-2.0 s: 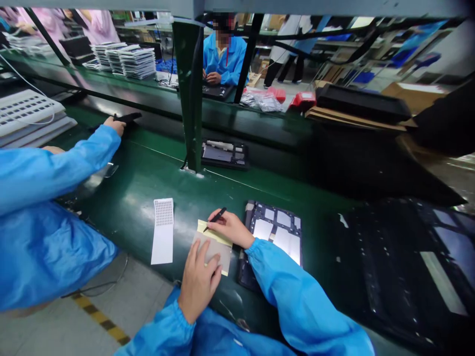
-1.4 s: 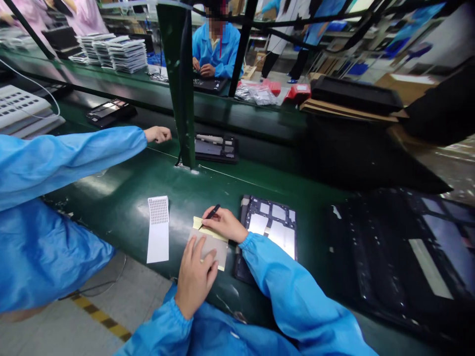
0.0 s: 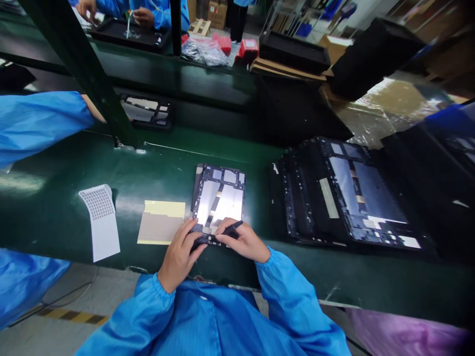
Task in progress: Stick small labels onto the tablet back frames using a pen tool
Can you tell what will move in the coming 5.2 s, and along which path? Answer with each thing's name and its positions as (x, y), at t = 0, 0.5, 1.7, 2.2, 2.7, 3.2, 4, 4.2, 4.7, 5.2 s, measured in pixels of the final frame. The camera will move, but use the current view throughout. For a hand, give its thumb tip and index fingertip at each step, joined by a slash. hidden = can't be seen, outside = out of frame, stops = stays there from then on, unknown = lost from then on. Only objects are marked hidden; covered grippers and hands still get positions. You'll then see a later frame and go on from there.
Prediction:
black pen tool: (231, 228) (231, 229) (231, 230) (232, 230) (231, 236) (205, 199) (153, 200) (202, 203) (245, 235) (245, 235)
left hand: (201, 243)/(203, 236) (201, 243)/(202, 235) (201, 245)/(209, 241) (201, 244)/(209, 241) (201, 245)/(208, 242) (183, 239)/(187, 228) (161, 234)/(160, 226) (160, 234)/(160, 227) (209, 241)/(206, 230) (209, 241)/(206, 229)
right hand: (217, 236)/(218, 236) (217, 236)/(218, 237) (217, 237)/(218, 237) (218, 238)/(218, 238) (219, 241)/(218, 241) (188, 207)/(191, 204) (142, 208)/(151, 205) (187, 212)/(189, 209) (232, 243)/(233, 241) (232, 243)/(231, 242)

